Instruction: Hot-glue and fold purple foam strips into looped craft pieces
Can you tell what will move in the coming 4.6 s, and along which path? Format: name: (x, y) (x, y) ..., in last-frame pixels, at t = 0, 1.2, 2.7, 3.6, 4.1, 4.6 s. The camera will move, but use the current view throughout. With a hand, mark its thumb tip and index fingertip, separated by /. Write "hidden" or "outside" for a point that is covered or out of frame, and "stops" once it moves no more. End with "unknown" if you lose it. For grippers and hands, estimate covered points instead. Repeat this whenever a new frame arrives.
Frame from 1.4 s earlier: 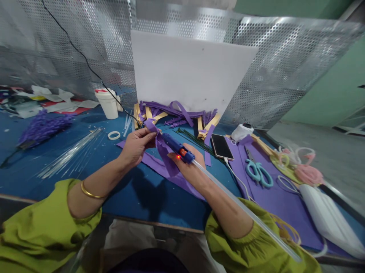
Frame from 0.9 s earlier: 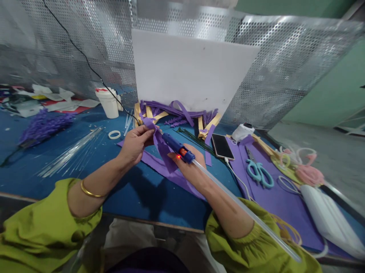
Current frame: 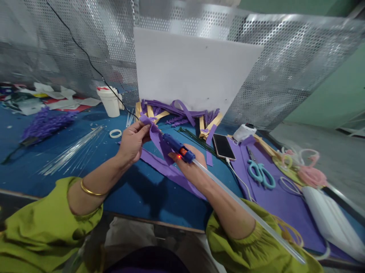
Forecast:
blue hot glue gun: (178, 147) (176, 149) (175, 160) stops
purple foam strip: (153, 130) (149, 127) (147, 122) (163, 140) (174, 145) (178, 146)
left hand: (153, 124)/(152, 125) (148, 119)/(147, 122) (145, 120)/(141, 121) (168, 148)/(166, 134) (169, 151)/(170, 149) (172, 149)/(169, 152)
right hand: (169, 152)/(180, 161) (171, 155)/(180, 161) (180, 149)/(190, 141) (183, 144)/(182, 145) (187, 140)/(188, 144) (188, 140)/(192, 147)

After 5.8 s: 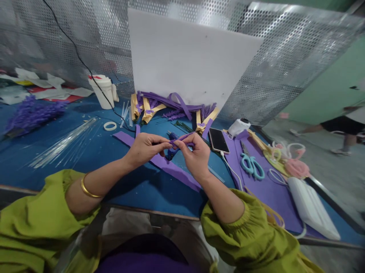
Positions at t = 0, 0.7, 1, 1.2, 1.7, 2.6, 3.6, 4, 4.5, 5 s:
purple foam strip: (173, 143) (172, 143) (172, 139) (172, 138) (173, 142) (171, 142) (172, 144) (173, 145) (177, 138) (183, 128)
left hand: (173, 146)/(173, 146) (173, 147)/(173, 146) (169, 144)/(169, 146) (170, 144)/(170, 146) (172, 145)/(170, 146) (172, 144)/(169, 150) (172, 145)/(169, 151) (173, 148)/(170, 154) (170, 143)/(164, 148) (155, 134)/(152, 137)
right hand: (176, 139)/(181, 146) (177, 138)/(182, 146) (183, 134)/(190, 130) (177, 139)/(180, 131) (177, 139)/(177, 138) (174, 141)/(175, 141) (172, 142)/(173, 142) (176, 140)/(177, 142) (197, 127)/(199, 130) (225, 122)/(228, 127)

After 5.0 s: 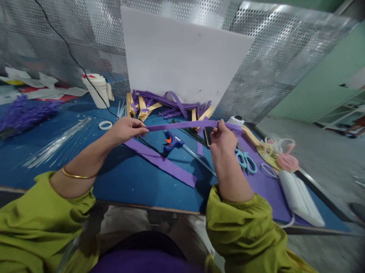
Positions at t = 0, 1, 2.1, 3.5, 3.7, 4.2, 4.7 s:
blue hot glue gun: (173, 142) (173, 142) (170, 142) (186, 123) (175, 129) (170, 133) (168, 133)
purple foam strip: (178, 125) (154, 120) (137, 119) (134, 119) stops
left hand: (150, 132)/(147, 135) (150, 117)/(147, 123) (149, 120)/(146, 121) (149, 121)/(147, 120) (149, 120)/(146, 119) (151, 120)/(148, 119) (151, 121)/(148, 119)
right hand: (219, 119)/(221, 123) (186, 126)/(189, 126) (164, 144)/(172, 150) (177, 129)/(178, 129) (169, 136)/(169, 137) (165, 140)/(168, 142) (164, 139)/(170, 143)

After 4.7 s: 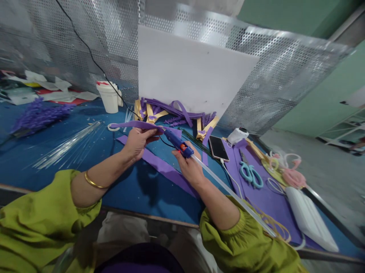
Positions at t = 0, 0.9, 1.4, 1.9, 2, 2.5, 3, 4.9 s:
blue hot glue gun: (178, 143) (179, 142) (179, 142) (179, 142) (179, 142) (183, 141) (187, 142) hidden
purple foam strip: (145, 125) (145, 125) (145, 125) (146, 125) (146, 125) (145, 125) (145, 125) (149, 146)
left hand: (161, 130)/(158, 128) (161, 128)/(158, 127) (161, 128)/(159, 128) (161, 129)/(158, 129) (161, 129)/(159, 129) (160, 128)/(157, 127) (160, 130)/(156, 130) (210, 179)/(220, 177)

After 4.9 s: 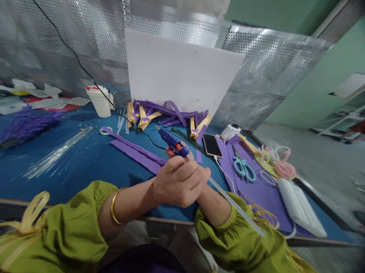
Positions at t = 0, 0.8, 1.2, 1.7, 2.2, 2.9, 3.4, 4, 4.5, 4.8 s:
blue hot glue gun: hidden (182, 139) (194, 134) (189, 135) (185, 135) (193, 135) (188, 137) (175, 142) (173, 145) (173, 145)
purple foam strip: (137, 149) (137, 149) (137, 149) (141, 153) (143, 147) (148, 132) (151, 138) (137, 130) stops
left hand: (199, 176)/(209, 173) (189, 153)/(187, 142) (161, 141)/(158, 144) (153, 148)/(137, 153) unknown

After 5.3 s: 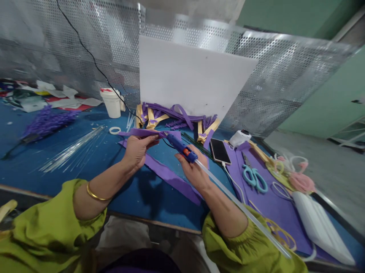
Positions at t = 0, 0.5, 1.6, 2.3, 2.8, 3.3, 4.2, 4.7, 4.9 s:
left hand: (161, 135)/(156, 132) (161, 136)/(156, 133) (157, 133)/(153, 131) (154, 131)/(148, 130) (154, 131)/(149, 130) (157, 133)/(153, 132) (154, 131)/(149, 130) (153, 130)/(147, 129) (152, 130)/(146, 128)

